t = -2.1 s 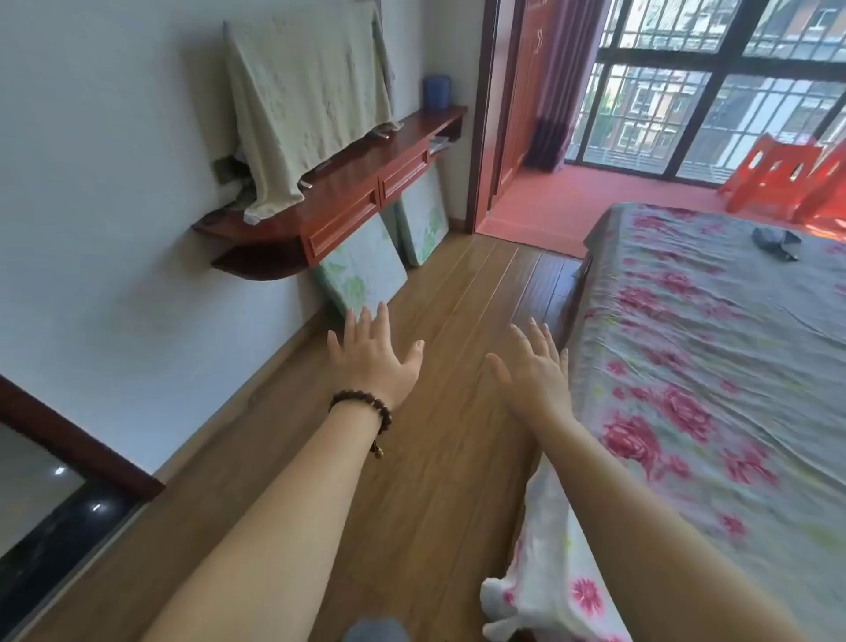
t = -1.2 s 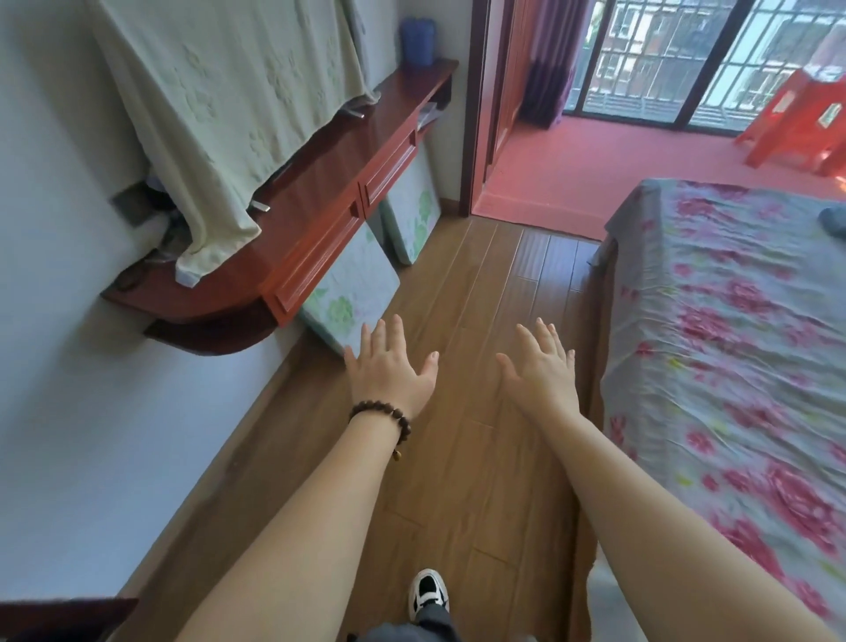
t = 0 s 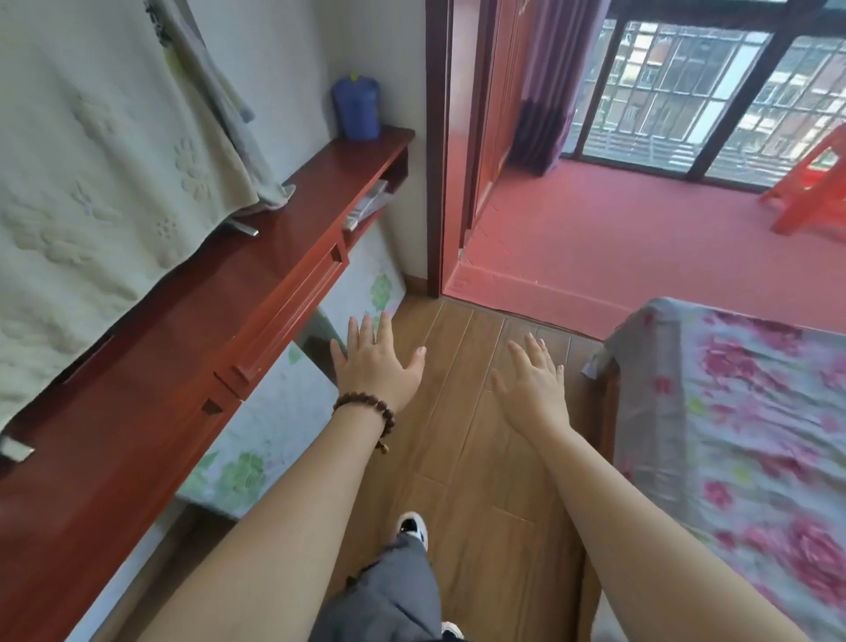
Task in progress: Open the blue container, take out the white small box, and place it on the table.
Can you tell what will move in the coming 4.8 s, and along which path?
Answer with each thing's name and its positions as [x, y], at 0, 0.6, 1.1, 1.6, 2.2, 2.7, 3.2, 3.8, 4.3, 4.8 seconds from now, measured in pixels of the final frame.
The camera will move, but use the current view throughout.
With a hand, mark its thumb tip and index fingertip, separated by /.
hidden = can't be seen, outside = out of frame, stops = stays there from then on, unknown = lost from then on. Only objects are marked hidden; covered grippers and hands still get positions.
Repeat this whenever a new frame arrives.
blue lid with yellow knob: [356, 85] [356, 85] [356, 85] [356, 85] [354, 85] [362, 68] [394, 129] stops
small round white box: hidden hidden hidden hidden hidden [355, 75] [355, 75] [355, 75] [352, 107] [352, 112]
left hand: [418, 344]/[382, 307] [399, 177]/[369, 161] [365, 127]/[337, 116] [364, 92]/[337, 85] [373, 91]/[335, 86] [373, 92]/[343, 87] [371, 97]/[336, 90] stops
right hand: [497, 369]/[511, 339] [458, 188]/[466, 170] [412, 126]/[414, 111] [386, 90]/[384, 79] [356, 89]/[353, 85] [371, 67]/[366, 67] [399, 126]/[396, 126] [388, 103]/[386, 98] [355, 107]/[350, 109] [355, 107]/[351, 108]

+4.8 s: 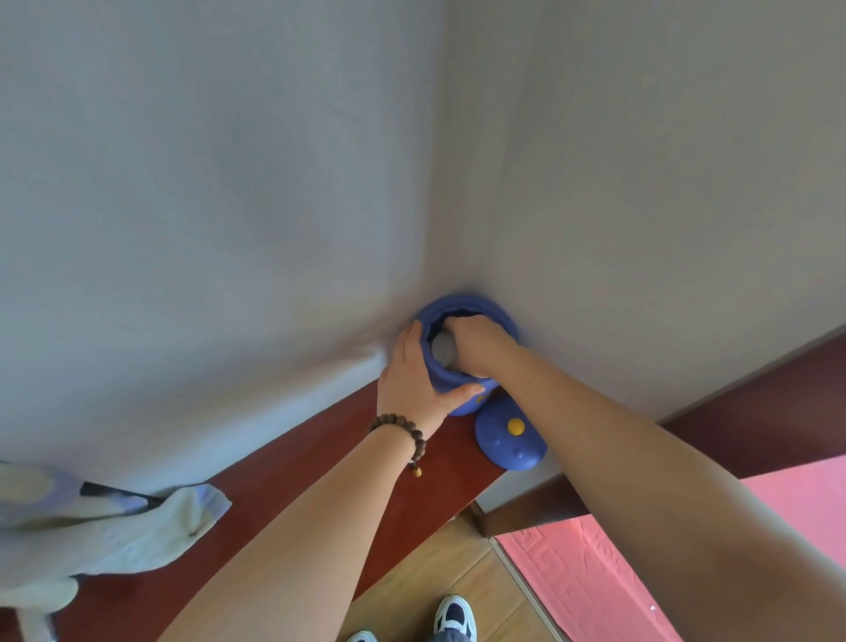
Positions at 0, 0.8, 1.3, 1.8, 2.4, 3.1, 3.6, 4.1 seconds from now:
blue lid with yellow knob: [512, 433] [512, 433] [512, 433] [512, 433] [512, 433] [520, 430] [467, 337] [460, 337]
small round white box: [446, 348] [354, 418] [189, 577] stops
left hand: [481, 383]/[417, 321] [330, 450]/[279, 407] [112, 638]/[46, 625] [251, 531]/[199, 496] [478, 403]/[412, 333] [484, 387]/[411, 325] stops
right hand: [452, 350]/[448, 335] [341, 439]/[343, 383] [177, 617]/[170, 554] [282, 520]/[279, 467] [513, 444]/[528, 409] [535, 428]/[533, 425] [486, 334]/[476, 334] [477, 332]/[471, 336]

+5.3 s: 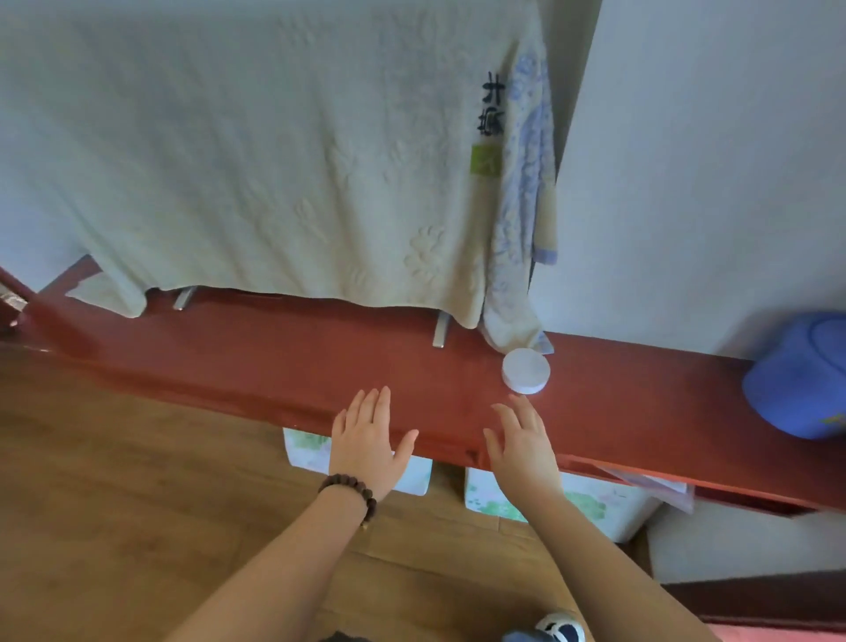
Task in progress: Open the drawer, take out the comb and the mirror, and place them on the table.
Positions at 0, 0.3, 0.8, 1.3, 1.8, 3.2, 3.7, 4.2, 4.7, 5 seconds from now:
red-fronted wooden drawer: [443, 450] [443, 450] [443, 450] [412, 447] [394, 486] [350, 517] stops
yellow hand mirror: hidden hidden hidden hidden [327, 421] [327, 421] [296, 476] [321, 462] [278, 448] [293, 390]
cream comb: hidden hidden hidden hidden [408, 435] [408, 435] [390, 478] [382, 487] [343, 463] [365, 400]
left hand: [413, 423]/[384, 383] [319, 456]/[303, 410] [303, 426]/[319, 449] [289, 410]/[329, 430] [265, 478]/[306, 494] [298, 502]/[302, 510] [329, 502]/[292, 508] [327, 499]/[321, 508] [293, 488]/[286, 499] [297, 437]/[289, 439]
right hand: [489, 428]/[495, 407] [409, 465]/[425, 443] [413, 457]/[413, 461] [438, 448]/[433, 454] [434, 522]/[425, 511] [361, 517]/[362, 515] [372, 492]/[401, 463] [379, 493]/[387, 474] [340, 460]/[345, 447] [360, 399]/[368, 390]

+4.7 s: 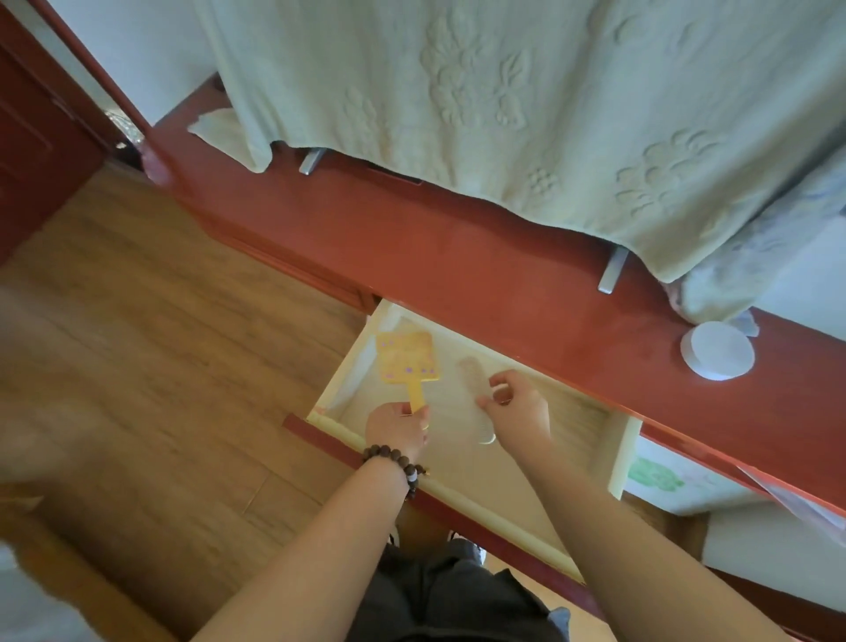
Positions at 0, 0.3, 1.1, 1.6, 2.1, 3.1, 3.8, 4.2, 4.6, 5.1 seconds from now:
red-fronted wooden drawer: [456, 457] [456, 457] [456, 457] [456, 457] [456, 457] [487, 393] [496, 378] [494, 374] [495, 372] [510, 370]
yellow hand mirror: [408, 361] [436, 305] [545, 284] stops
cream comb: [477, 397] [525, 341] [594, 342] stops
left hand: [426, 410]/[425, 423] [445, 364]/[436, 362] [532, 328]/[519, 319] [499, 338]/[501, 303] [413, 443]/[410, 412] [443, 404]/[402, 347] [458, 364]/[383, 329] [460, 350]/[395, 311] [438, 354]/[397, 310] [310, 385]/[287, 346]
right hand: [481, 396]/[487, 383] [528, 342]/[538, 332] [605, 342]/[612, 337] [591, 368]/[608, 351] [492, 489]/[530, 462] [529, 437]/[590, 435] [525, 393]/[604, 441] [531, 374]/[611, 420] [525, 382]/[598, 405] [395, 398]/[430, 373]

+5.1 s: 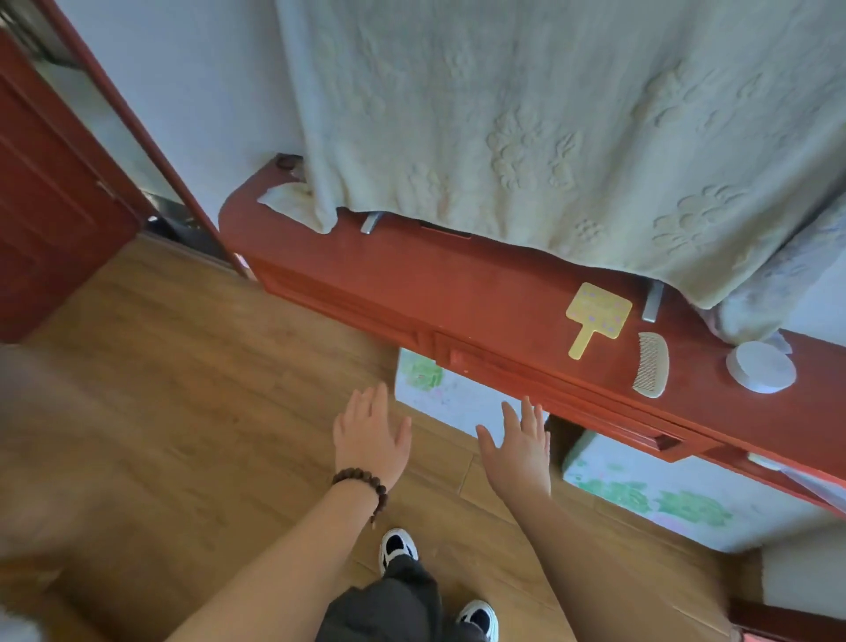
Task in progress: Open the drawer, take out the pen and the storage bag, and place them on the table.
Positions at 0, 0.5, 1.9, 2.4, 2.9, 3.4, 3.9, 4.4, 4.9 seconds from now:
red-fronted wooden drawer: [346, 311] [346, 311] [342, 313] [335, 320] [311, 338] [304, 342] stops
dark purple pen: hidden hidden hidden [278, 317] [278, 317] [278, 317] [278, 317] [278, 317] [306, 329]
left hand: [405, 412]/[379, 379] [343, 362]/[327, 335] [281, 275]/[302, 303] [257, 294]/[288, 322] [220, 340]/[247, 358] [204, 349]/[244, 372] [214, 359]/[243, 384] [283, 324]/[286, 316] [304, 345]/[296, 337]
right hand: [483, 421]/[508, 398] [401, 384]/[424, 358] [412, 331]/[400, 339] [399, 359]/[389, 365] [369, 415]/[361, 415] [361, 430]/[352, 424] [333, 423]/[328, 424] [297, 328]/[309, 335] [322, 353]/[336, 348]

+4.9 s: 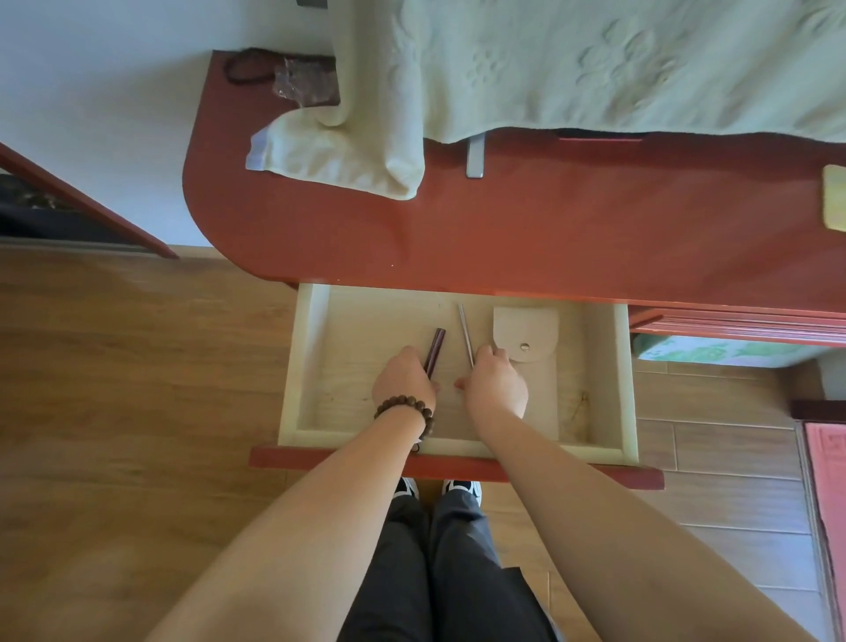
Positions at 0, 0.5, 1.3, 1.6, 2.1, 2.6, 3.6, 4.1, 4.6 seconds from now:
dark purple pen: [434, 356] [420, 358] [503, 206] [501, 203] [499, 211] stops
thin silver pen: [467, 340] [466, 355] [569, 205] [566, 206] [575, 215] stops
beige storage pouch: [527, 355] [527, 355] [527, 355] [527, 355] [527, 355] [517, 367] [644, 213] [639, 209] [649, 215]
left hand: [434, 377]/[415, 369] [423, 385]/[414, 378] [517, 224]/[488, 221] [524, 222]/[482, 221] [494, 278]/[439, 222] [492, 277]/[440, 220] [492, 276]/[439, 217] [492, 276]/[439, 220] [470, 358]/[409, 292]
right hand: [469, 379]/[482, 364] [496, 391]/[490, 390] [577, 239]/[578, 240] [573, 238]/[579, 241] [532, 368]/[561, 354] [517, 377]/[534, 372] [650, 219]/[657, 207] [645, 215]/[674, 204] [567, 415]/[614, 370]

